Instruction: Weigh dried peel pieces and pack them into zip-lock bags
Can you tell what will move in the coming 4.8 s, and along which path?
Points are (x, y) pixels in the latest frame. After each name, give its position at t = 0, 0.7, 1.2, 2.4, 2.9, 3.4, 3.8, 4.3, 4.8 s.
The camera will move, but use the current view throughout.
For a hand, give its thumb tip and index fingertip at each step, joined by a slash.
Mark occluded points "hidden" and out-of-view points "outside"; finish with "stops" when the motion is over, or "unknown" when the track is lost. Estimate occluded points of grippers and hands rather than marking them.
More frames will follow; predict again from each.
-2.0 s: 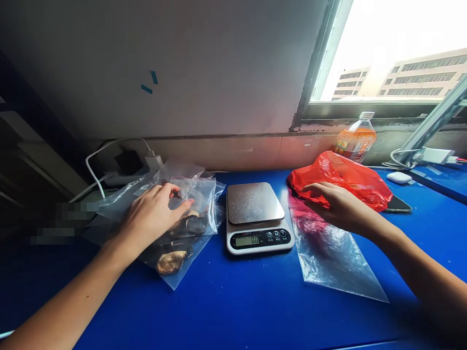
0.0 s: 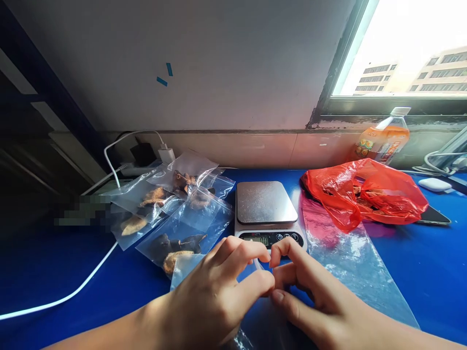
clear zip-lock bag: (219, 297) (223, 318) (227, 285) (449, 161) (370, 166) (369, 172) (375, 169) (387, 157) (458, 118)
left hand: (260, 278)/(270, 287) (251, 266)/(256, 281) (222, 217)/(226, 223) (239, 260)/(255, 244) (236, 263)/(261, 255) (239, 270)/(265, 261) (237, 275)/(262, 268) (244, 287)/(261, 283) (251, 296)/(263, 298)
right hand: (264, 298)/(270, 278) (270, 318)/(258, 300) (290, 279)/(279, 251) (462, 168)/outside (393, 170)/(393, 156) (392, 182)/(402, 150) (396, 176)/(396, 178) (422, 160)/(423, 157) outside

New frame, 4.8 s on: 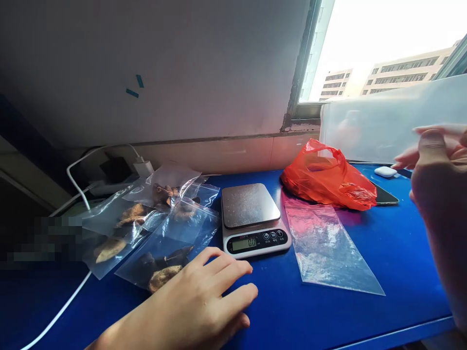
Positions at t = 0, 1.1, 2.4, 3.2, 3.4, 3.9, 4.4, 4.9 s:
clear zip-lock bag: (387, 122) (264, 243) (274, 318) (286, 289) (305, 278) (326, 236) (330, 238) (330, 238)
clear zip-lock bag: (162, 253) (162, 253) (162, 253) (162, 253) (162, 253) (165, 267) (183, 291) (214, 311)
left hand: (243, 300)/(255, 300) (209, 231)/(212, 258) (233, 297)/(230, 322) (225, 265)/(227, 283) (220, 243)/(231, 235) (204, 219)/(211, 214) (214, 227)/(215, 231) (252, 283)/(258, 296)
right hand: (422, 136)/(411, 133) (317, 211)/(307, 223) (277, 275)/(267, 293) (284, 236)/(271, 221) (297, 221)/(285, 226) (313, 199)/(312, 197) (276, 232)/(276, 233) (263, 289)/(268, 278)

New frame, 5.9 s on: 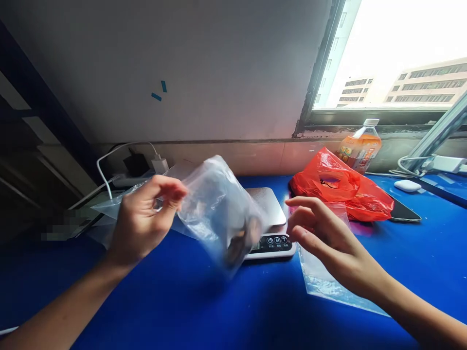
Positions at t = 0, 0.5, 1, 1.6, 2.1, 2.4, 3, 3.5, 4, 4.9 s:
clear zip-lock bag: (221, 214) (250, 204) (313, 181) (352, 165) (356, 169) (372, 155) (332, 196) (281, 201) (294, 269) (271, 316)
left hand: (187, 195)/(187, 197) (196, 225)/(193, 224) (218, 253)/(233, 257) (228, 270)/(238, 281) (231, 272)/(237, 286) (233, 274)/(238, 288) (240, 274)/(248, 239) (231, 233)/(227, 252) (228, 252)/(232, 263) (260, 265)/(255, 277)
right hand: (288, 229)/(282, 210) (269, 253)/(262, 241) unknown

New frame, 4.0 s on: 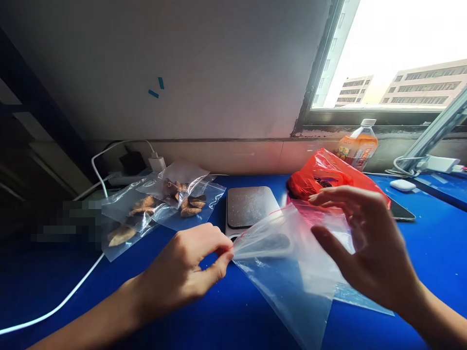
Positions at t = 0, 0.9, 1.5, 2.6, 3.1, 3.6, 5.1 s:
clear zip-lock bag: (292, 267) (271, 317) (265, 300) (355, 256) (341, 249) (329, 237) (329, 237)
clear zip-lock bag: (178, 186) (178, 186) (178, 186) (178, 186) (184, 186) (219, 186) outside
left hand: (226, 251)/(230, 261) (258, 264)/(253, 276) (227, 242)/(233, 259) (197, 202)/(194, 185) (172, 192)/(164, 190) (190, 212)/(187, 209) (248, 292)/(242, 300)
right hand: (311, 226)/(322, 196) (270, 266)/(255, 268) (284, 237)/(282, 238) (336, 201)/(334, 210) (322, 201)/(340, 212) (306, 203)/(307, 203) (243, 301)/(268, 277)

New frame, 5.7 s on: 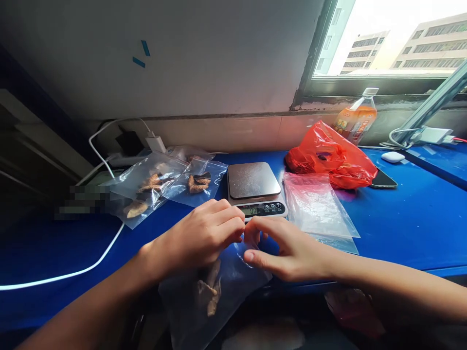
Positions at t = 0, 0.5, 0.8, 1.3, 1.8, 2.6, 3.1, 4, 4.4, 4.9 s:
clear zip-lock bag: (212, 290) (214, 294) (213, 256) (207, 152) (229, 158) (390, 99) (378, 139) (355, 120) (257, 166) (231, 202)
left hand: (241, 231)/(241, 238) (233, 234)/(242, 234) (213, 201)/(212, 201) (173, 184)/(164, 190) (196, 196)/(192, 196) (221, 227)/(229, 214) (220, 224)/(235, 222) (229, 227)/(244, 225) (221, 207)/(203, 159) (209, 192)/(197, 166)
right hand: (245, 254)/(251, 248) (268, 263)/(263, 264) (260, 236)/(267, 237) (254, 219)/(249, 194) (267, 193)/(263, 186) (394, 132)/(390, 121) (384, 151)/(393, 144) (383, 109)/(375, 108) (301, 160)/(294, 160) unknown

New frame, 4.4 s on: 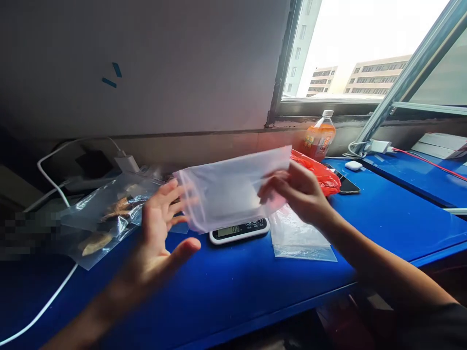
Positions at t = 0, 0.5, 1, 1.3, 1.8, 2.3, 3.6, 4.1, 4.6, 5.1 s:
clear zip-lock bag: (232, 190) (208, 230) (211, 249) (224, 268) (230, 265) (231, 267) (240, 265) (250, 295) (256, 299) (237, 274)
red plastic bag: (314, 175) (314, 175) (283, 168) (280, 168) (281, 168) (283, 170) (288, 170) stops
left hand: (197, 236)/(178, 184) (183, 221)/(171, 192) (184, 223)/(183, 211) (199, 225)/(199, 221) (206, 233)/(200, 227) (210, 234)/(203, 230) (199, 228)/(198, 244) (214, 250)/(215, 267) (219, 254)/(214, 278) (184, 242)/(186, 263)

